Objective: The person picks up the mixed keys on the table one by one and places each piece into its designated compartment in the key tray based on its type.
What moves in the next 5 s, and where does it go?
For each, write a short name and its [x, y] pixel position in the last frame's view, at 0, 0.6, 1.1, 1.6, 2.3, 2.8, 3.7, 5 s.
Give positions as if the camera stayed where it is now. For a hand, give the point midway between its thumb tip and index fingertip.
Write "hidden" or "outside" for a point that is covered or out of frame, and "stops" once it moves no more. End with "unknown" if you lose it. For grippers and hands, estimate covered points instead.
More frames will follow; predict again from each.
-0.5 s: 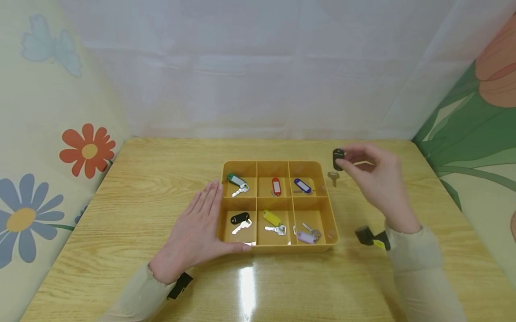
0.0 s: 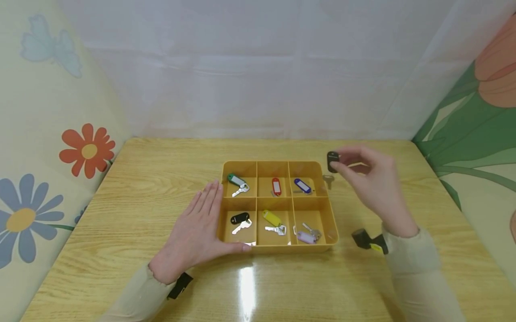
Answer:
key with black tag: [331, 167] [322, 171] [314, 175] [307, 176] [293, 183] [283, 187] [272, 193] [257, 198]
right hand: [325, 159] [315, 164] [306, 169] [299, 171] [284, 179] [274, 183] [263, 190] [249, 195]

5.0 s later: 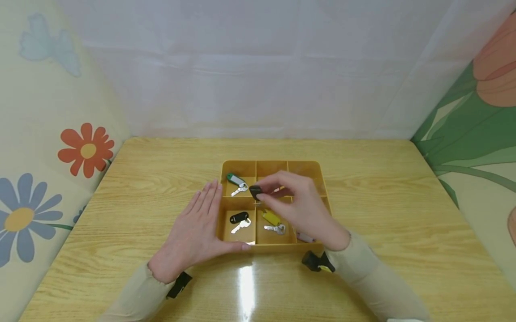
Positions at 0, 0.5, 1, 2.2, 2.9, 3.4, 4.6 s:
key with black tag: [256, 197] [248, 199] [240, 202] [236, 213] [236, 221] [231, 227] [231, 227]
right hand: [248, 194] [238, 196] [232, 201] [228, 212] [228, 209] [239, 199] [321, 149]

